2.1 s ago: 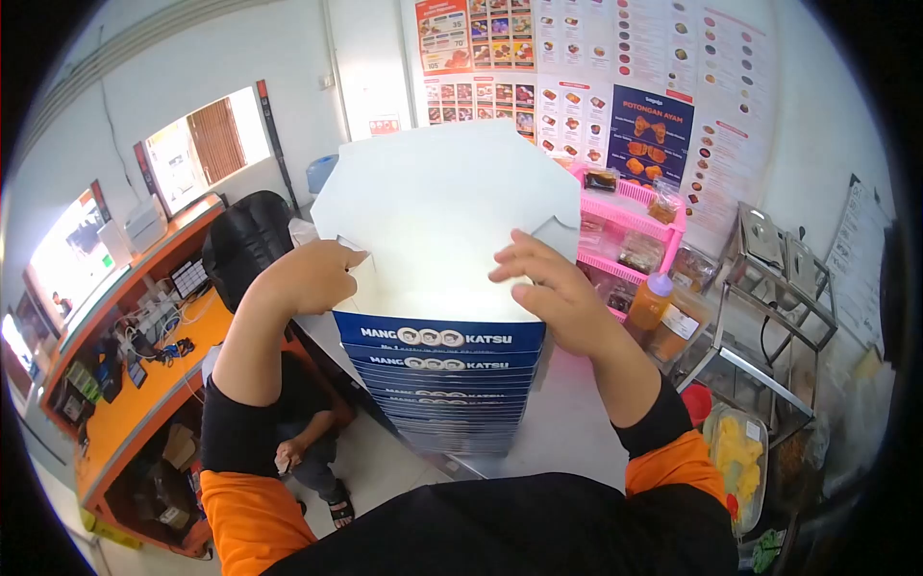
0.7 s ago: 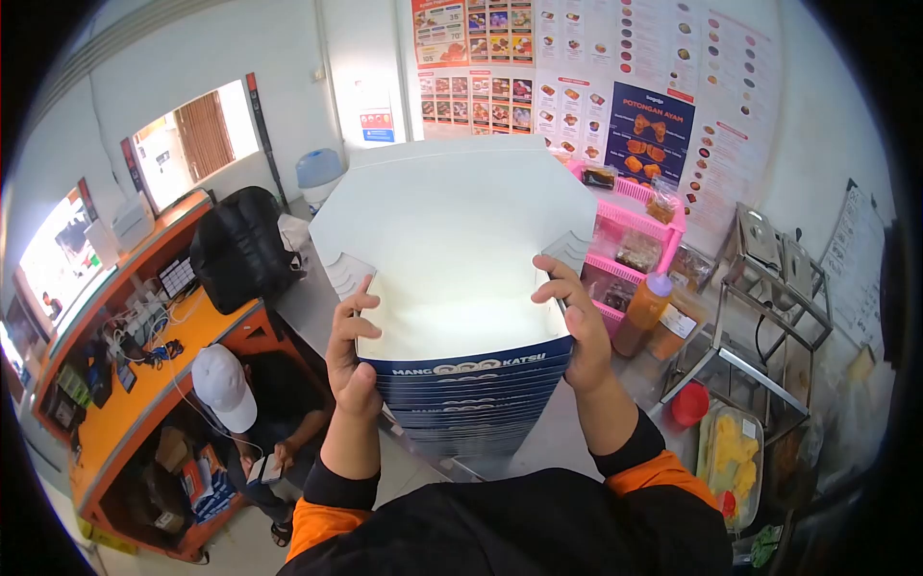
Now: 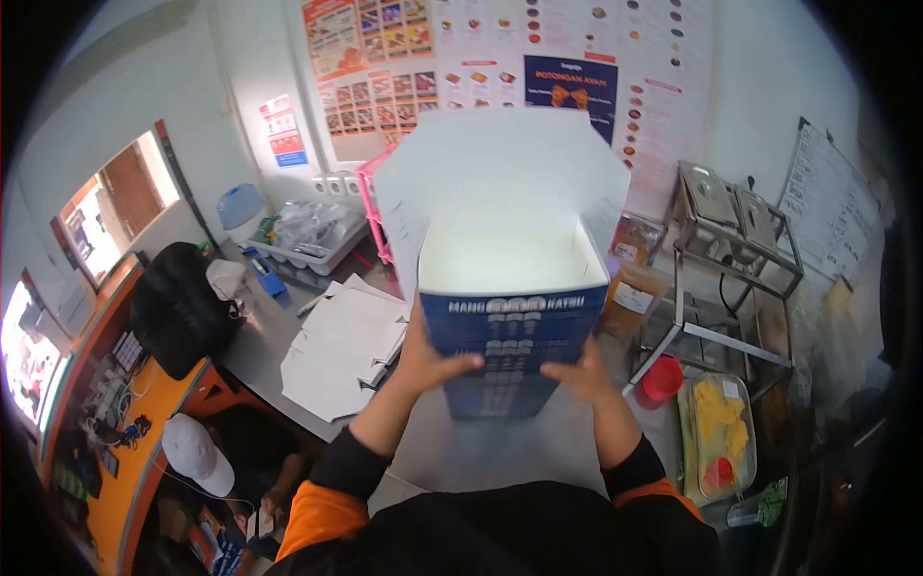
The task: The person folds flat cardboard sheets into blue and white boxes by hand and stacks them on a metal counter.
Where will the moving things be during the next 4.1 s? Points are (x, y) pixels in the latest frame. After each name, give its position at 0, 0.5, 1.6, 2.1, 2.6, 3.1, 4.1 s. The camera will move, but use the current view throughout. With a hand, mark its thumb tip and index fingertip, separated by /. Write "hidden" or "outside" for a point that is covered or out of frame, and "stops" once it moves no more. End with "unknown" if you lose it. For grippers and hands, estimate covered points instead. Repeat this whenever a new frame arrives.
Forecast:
tall stack of nested blue and white boxes: (508, 310) (547, 264) (540, 265) stops
blue and white cardboard box: hidden hidden (342, 341) (337, 342) (367, 333) (409, 439) (463, 431)
left hand: (480, 362)/(437, 283) (512, 289)/(488, 219) (395, 352)/(380, 344) (370, 322)/(369, 336) (346, 355)/(350, 339) (382, 425)/(406, 415) (300, 478)/(391, 448)
right hand: (542, 370)/(555, 317) (572, 311)/(591, 272) (536, 430)/(543, 418) (538, 426)/(544, 416) (406, 430)/(399, 405) (436, 470)/(449, 464) (547, 335)/(519, 318)

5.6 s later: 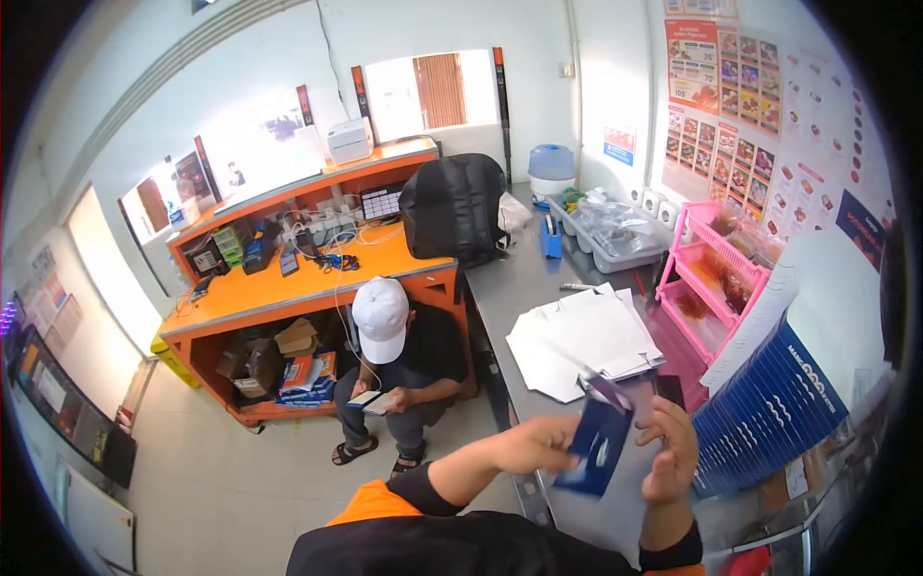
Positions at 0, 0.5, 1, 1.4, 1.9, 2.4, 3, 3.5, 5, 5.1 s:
blue and white cardboard box: (598, 439) (563, 558) (635, 490) (701, 504) (698, 494) stops
blue and white cardboard box: hidden hidden hidden hidden (579, 340) (587, 339) (574, 337) (635, 368) (635, 468) (628, 457)
left hand: (576, 468)/(602, 448) outside/(584, 567) (615, 551)/(638, 549) (609, 400)/(610, 389) (628, 375)/(624, 360) (631, 371)/(643, 357) (618, 336)/(626, 328) (617, 348)/(636, 349) (643, 418)/(658, 402) (634, 411)/(653, 400)
right hand: (662, 454)/(651, 420) outside/(572, 546) (627, 564)/(670, 518) (666, 559)/(669, 553) (665, 548)/(664, 544) (663, 546)/(668, 540) (660, 543)/(671, 533) (604, 479)/(625, 462) (629, 539)/(665, 501) (593, 542)/(631, 505)

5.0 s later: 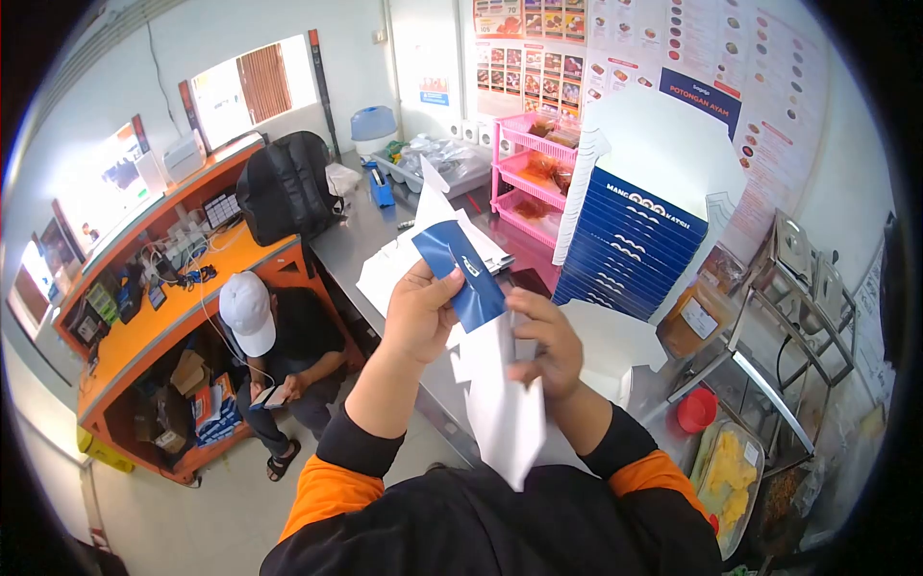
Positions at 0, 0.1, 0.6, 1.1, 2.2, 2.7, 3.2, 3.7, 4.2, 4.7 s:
blue and white cardboard box: (473, 317) (462, 310) (447, 284) (454, 310) (411, 324) (355, 315) (332, 348) (419, 410) (443, 432) (520, 345)
left hand: (454, 266)/(465, 251) (438, 259)/(459, 250) (459, 290)/(468, 270) (458, 328)/(469, 297) (284, 336)/(345, 290) (301, 351)/(301, 330) (328, 341)/(332, 310) (395, 428)/(420, 398) (418, 459)/(467, 431) (539, 415)/(553, 402)
right hand: (496, 380)/(514, 333) (467, 398)/(477, 345) (486, 354)/(501, 328) (474, 352)/(477, 332) (483, 211)/(472, 194) (398, 415)/(381, 386) (394, 410)/(369, 377) (424, 375)/(400, 348) (468, 458)/(438, 431) (625, 406)/(650, 377)

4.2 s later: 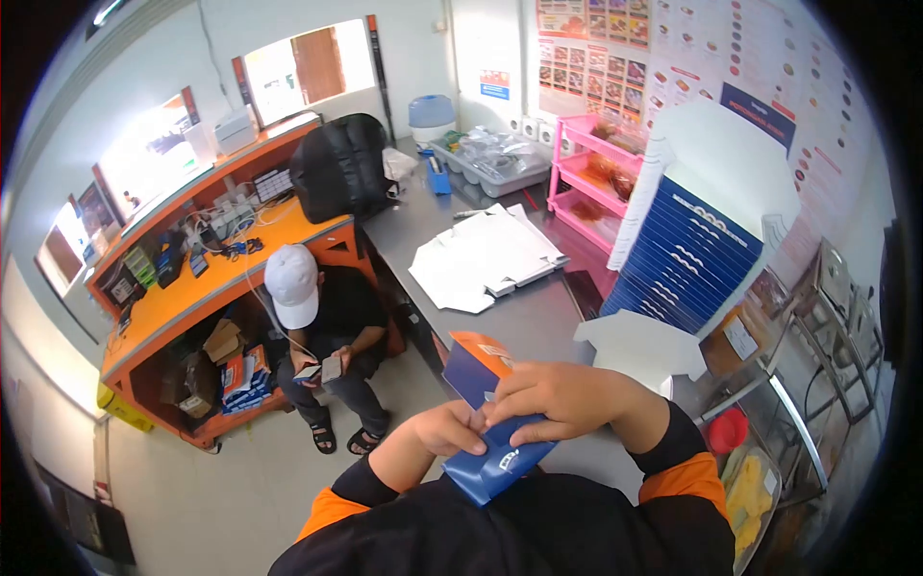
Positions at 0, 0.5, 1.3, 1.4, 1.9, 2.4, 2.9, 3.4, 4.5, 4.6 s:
blue and white cardboard box: (498, 425) (583, 344) (643, 342) stops
blue and white cardboard box: hidden hidden (490, 253) (490, 253) (493, 251) (483, 245) (464, 254) (425, 310) (414, 370) (467, 410)
left hand: (471, 449)/(522, 426) (592, 416)/(607, 404) (550, 266)/(545, 259) (529, 275)/(520, 264) (531, 285)/(524, 265) (512, 251)/(511, 255) (452, 263)/(444, 271) (404, 299)/(414, 277) (450, 367)/(454, 318) (467, 430)/(489, 370)
right hand: (525, 452)/(499, 423) (669, 417)/(697, 390) (643, 476)/(647, 472) (643, 475)/(646, 472) (645, 468)/(647, 467) (646, 469)/(647, 470) (514, 356)/(520, 335) (437, 419)/(442, 388) (500, 309)/(486, 305) (487, 280)/(468, 296)

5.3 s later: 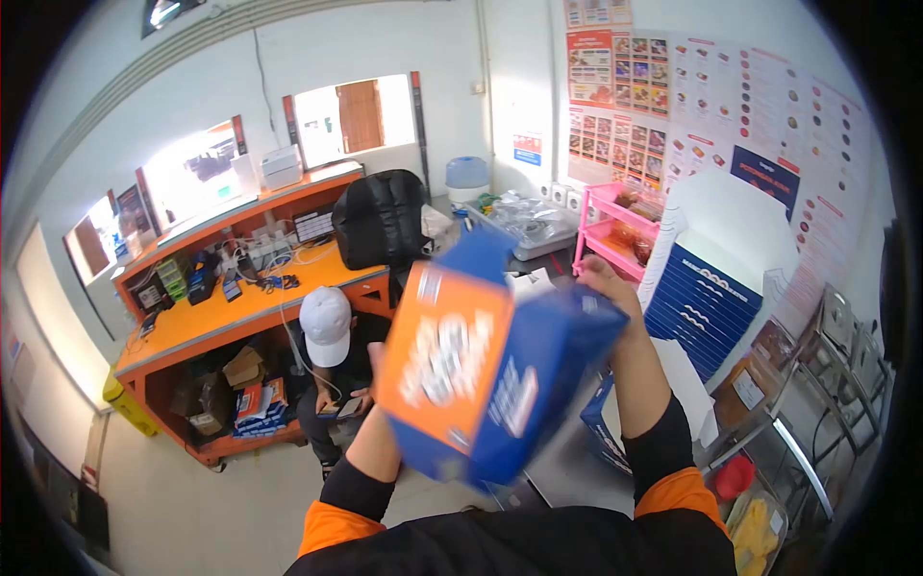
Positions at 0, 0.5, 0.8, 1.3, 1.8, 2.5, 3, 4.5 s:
blue and white cardboard box: (490, 367) (482, 344) (418, 387) (435, 380) (460, 473) (472, 506) (462, 451) (533, 445)
left hand: (417, 364)/(491, 377) (413, 353)/(413, 329) (453, 352)/(448, 326) (493, 377)/(506, 359) (483, 493)/(520, 470) (488, 491)/(524, 475) (457, 442)/(468, 444) (428, 433)/(434, 423)
right hand: (586, 274)/(583, 260) (512, 422)/(498, 402) (536, 407)/(526, 377) (506, 409)/(509, 358) (503, 447)/(488, 412) (521, 498)/(489, 462) (512, 487)/(513, 452) (601, 459)/(607, 426)

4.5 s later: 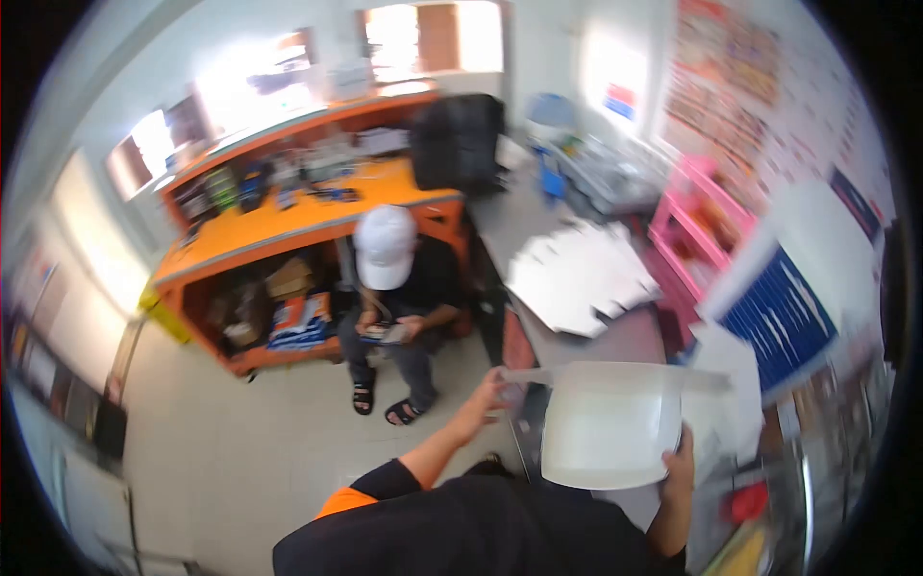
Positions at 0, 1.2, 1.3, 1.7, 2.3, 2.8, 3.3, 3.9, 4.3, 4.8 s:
blue and white cardboard box: (609, 425) (743, 403) stops
blue and white cardboard box: (577, 276) (577, 276) (586, 271) (584, 274) (585, 259) (555, 246) (580, 254) (604, 379) (587, 393) (588, 254)
left hand: (491, 384)/(495, 371) (628, 299)/(619, 287) (628, 309)/(619, 288) (619, 262)/(627, 249) (571, 244)/(582, 251) (576, 250)/(581, 230) (585, 246)/(599, 242) (587, 369)/(619, 360) (570, 372)/(599, 366) (513, 240)/(531, 214)
right hand: (666, 454)/(673, 417) (768, 490)/(771, 494) (767, 497)/(771, 498) (685, 440)/(705, 417) (550, 312)/(577, 259) (596, 271)/(604, 265) (612, 272)/(623, 263) (612, 309)/(596, 305) (610, 360)/(596, 342) (691, 240)/(690, 235)

